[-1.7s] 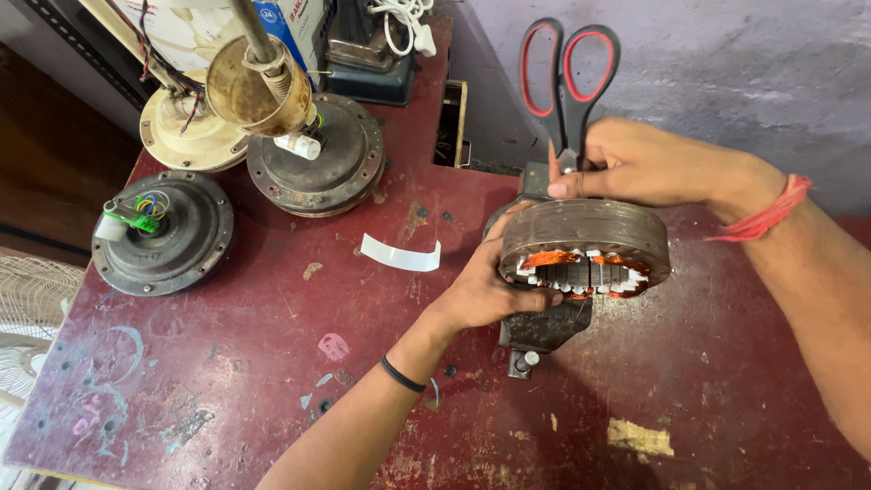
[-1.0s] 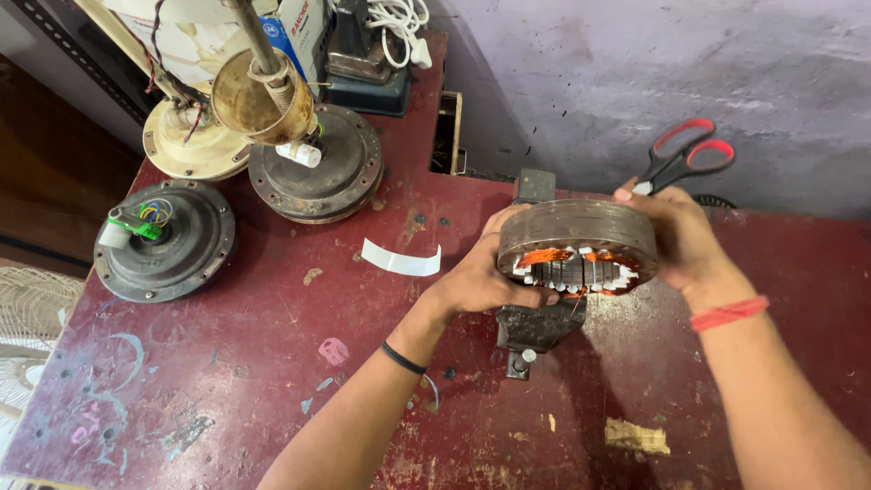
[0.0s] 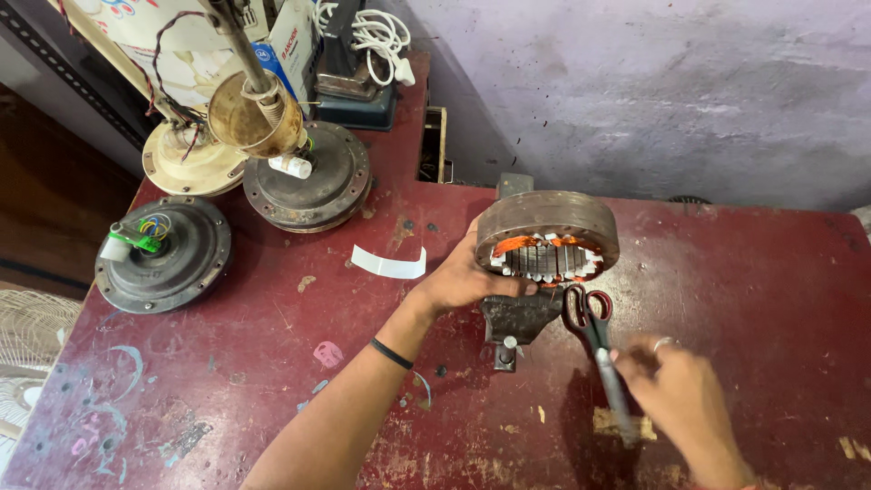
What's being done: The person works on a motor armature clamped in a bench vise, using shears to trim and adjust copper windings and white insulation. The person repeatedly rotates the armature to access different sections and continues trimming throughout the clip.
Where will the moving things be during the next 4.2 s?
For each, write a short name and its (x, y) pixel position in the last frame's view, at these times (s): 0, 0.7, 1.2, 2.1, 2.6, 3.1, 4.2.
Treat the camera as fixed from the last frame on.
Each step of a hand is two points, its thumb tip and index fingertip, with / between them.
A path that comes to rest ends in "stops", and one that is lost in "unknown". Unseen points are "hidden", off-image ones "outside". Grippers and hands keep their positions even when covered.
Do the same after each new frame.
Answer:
left hand: (528, 292)/(517, 211) (529, 292)/(530, 227) (529, 290)/(524, 215) (521, 288)/(525, 230) (528, 291)/(533, 225) (526, 284)/(535, 236) (531, 286)/(539, 247)
right hand: (616, 355)/(632, 340) (552, 285)/(582, 215) (552, 285)/(578, 214) (563, 285)/(590, 229) (560, 289)/(595, 239) (561, 292)/(606, 256) outside/(552, 485)

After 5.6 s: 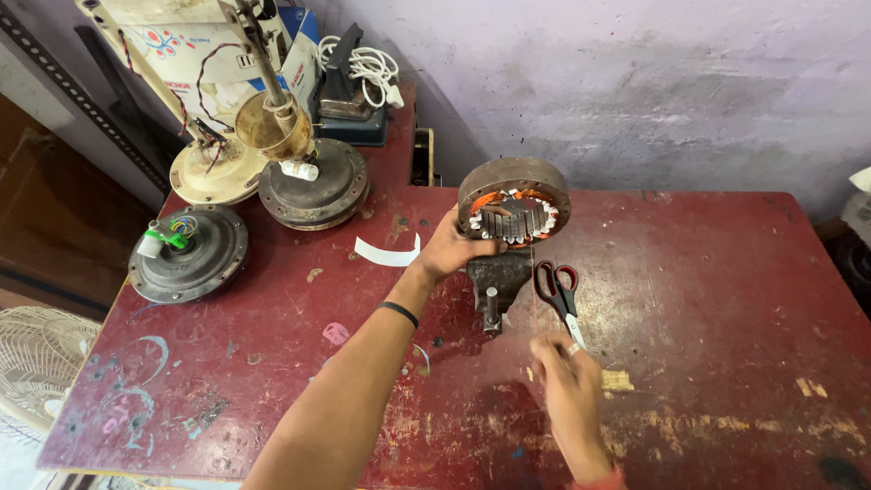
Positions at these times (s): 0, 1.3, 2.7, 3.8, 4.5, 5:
thin copper wire strand: (533, 293) (528, 244) (541, 313) (536, 294) (534, 328) (536, 277)
left hand: (501, 249)/(504, 216) (496, 251)/(496, 206) (506, 250)/(509, 216) (505, 251)/(507, 215) (513, 313)/(548, 297) (527, 272)/(516, 279)
right hand: (538, 351)/(531, 353) (531, 248)/(533, 247) (557, 405)/(544, 402) (552, 353)/(531, 347) (540, 360)/(526, 354) (557, 292)/(543, 287)

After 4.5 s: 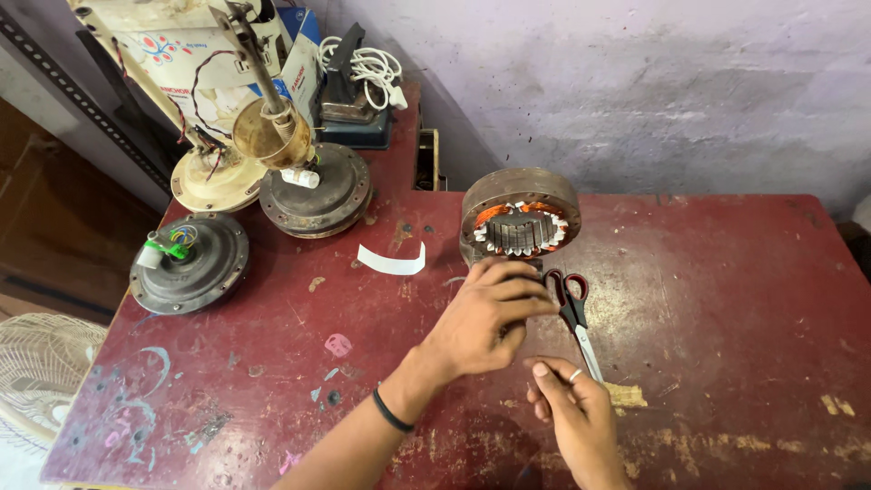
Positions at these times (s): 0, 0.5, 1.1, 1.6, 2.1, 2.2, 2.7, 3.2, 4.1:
thin copper wire strand: (535, 340) (537, 289) (537, 290) (538, 291) (542, 277) (544, 277) (550, 279) (556, 288) hidden
left hand: (513, 327)/(548, 311) (526, 284)/(516, 292) (522, 248)/(498, 280) (523, 282)/(515, 279) (454, 173)/(495, 185) (472, 165)/(508, 191) (487, 177)/(513, 190) (487, 181)/(514, 195) (483, 182)/(512, 198)
right hand: (542, 372)/(527, 365) (558, 304)/(545, 298) (532, 290)/(529, 290) (548, 303)/(542, 299) (556, 309)/(547, 308) (557, 309)/(550, 308) (556, 314)/(550, 313) (563, 333)/(556, 336) (522, 254)/(537, 210)

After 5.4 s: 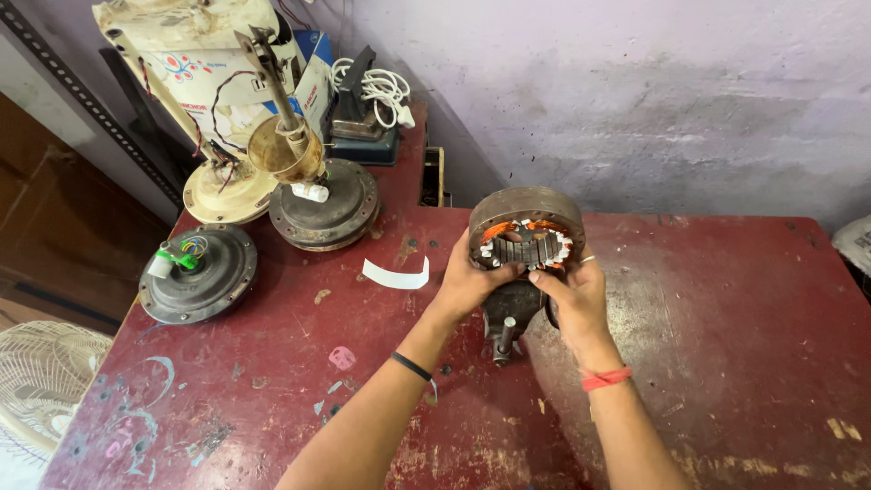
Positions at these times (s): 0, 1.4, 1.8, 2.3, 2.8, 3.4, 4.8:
thin copper wire strand: hidden (549, 332) (545, 341) (544, 368) (551, 324) (520, 279) (530, 261)
left hand: (523, 267)/(512, 224) (511, 280)/(507, 235) (508, 273)/(479, 220) (537, 331)/(551, 310) (542, 325)/(543, 309) (529, 308)/(520, 297) (460, 252)/(469, 252)
right hand: (532, 275)/(550, 233) (553, 398)/(550, 392) (548, 411)/(550, 400) (547, 413)/(545, 404) (564, 351)/(562, 336) (524, 262)/(532, 253) (534, 264)/(541, 253)

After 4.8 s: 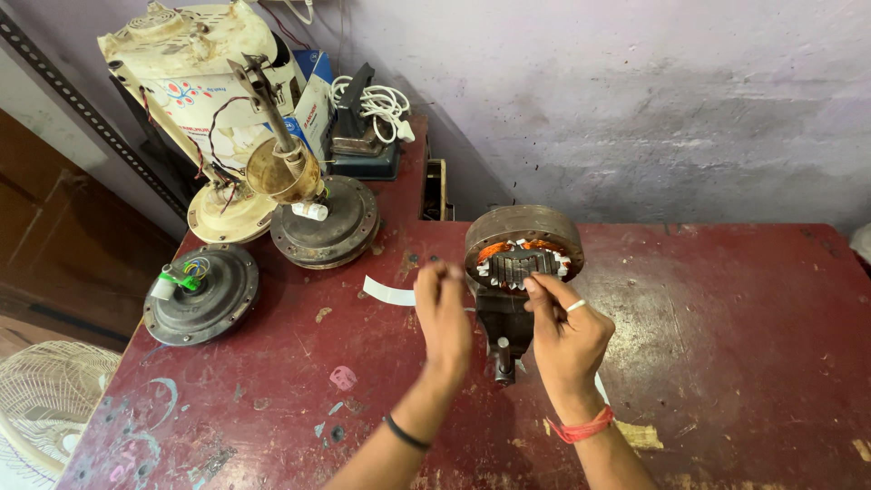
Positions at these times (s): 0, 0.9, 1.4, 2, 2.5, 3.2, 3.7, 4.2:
thin copper wire strand: (525, 282) (539, 305) hidden hidden (516, 299) (543, 307) (547, 309) (535, 292)
left hand: (455, 273)/(464, 272) (470, 206)/(518, 234) (458, 207)/(514, 246) (462, 262)/(502, 250) (517, 300)/(513, 237) (519, 309)/(515, 245) (516, 308)/(501, 225) (513, 308)/(507, 234)
right hand: (529, 284)/(536, 273) (533, 340)/(540, 330) (550, 341)/(548, 336) (513, 314)/(522, 299) (510, 309)/(516, 296) (541, 322)/(545, 319) (547, 332)/(549, 328) (529, 297)/(535, 299)

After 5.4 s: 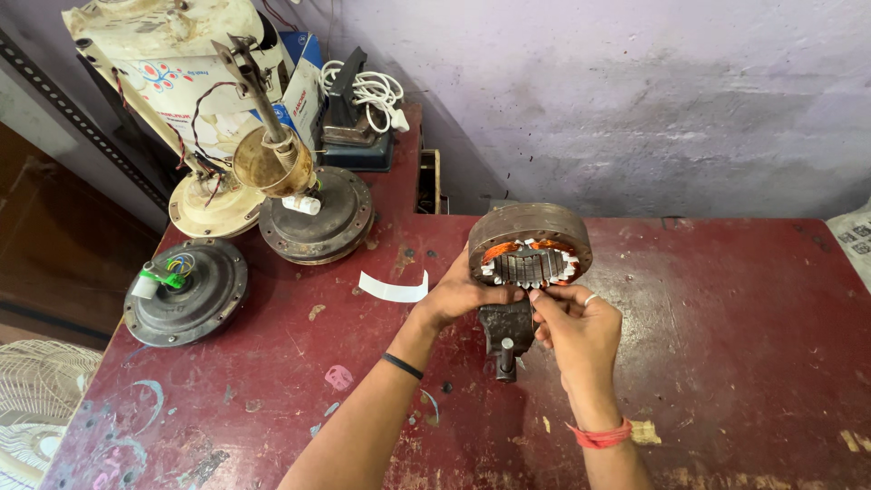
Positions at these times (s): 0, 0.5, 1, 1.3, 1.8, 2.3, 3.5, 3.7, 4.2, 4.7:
thin copper wire strand: (533, 293) (533, 311) (533, 311) (533, 311) (533, 311) (533, 311) (540, 293) (547, 298) (547, 312) (549, 325)
left hand: (520, 298)/(514, 234) (515, 299)/(515, 235) (509, 299)/(510, 234) (508, 297)/(507, 230) (522, 298)/(507, 230) (512, 299)/(509, 233) (521, 295)/(513, 246) (520, 297)/(514, 249) (517, 298)/(518, 253) (516, 299)/(520, 256)
right hand: (536, 296)/(541, 295) (538, 294)/(574, 224) (538, 290)/(534, 248) (543, 294)/(540, 251) (541, 296)/(538, 251) (538, 295)/(535, 251) (545, 304)/(547, 304) (552, 308)/(554, 321) (552, 340)/(551, 353) (554, 366)/(552, 383)

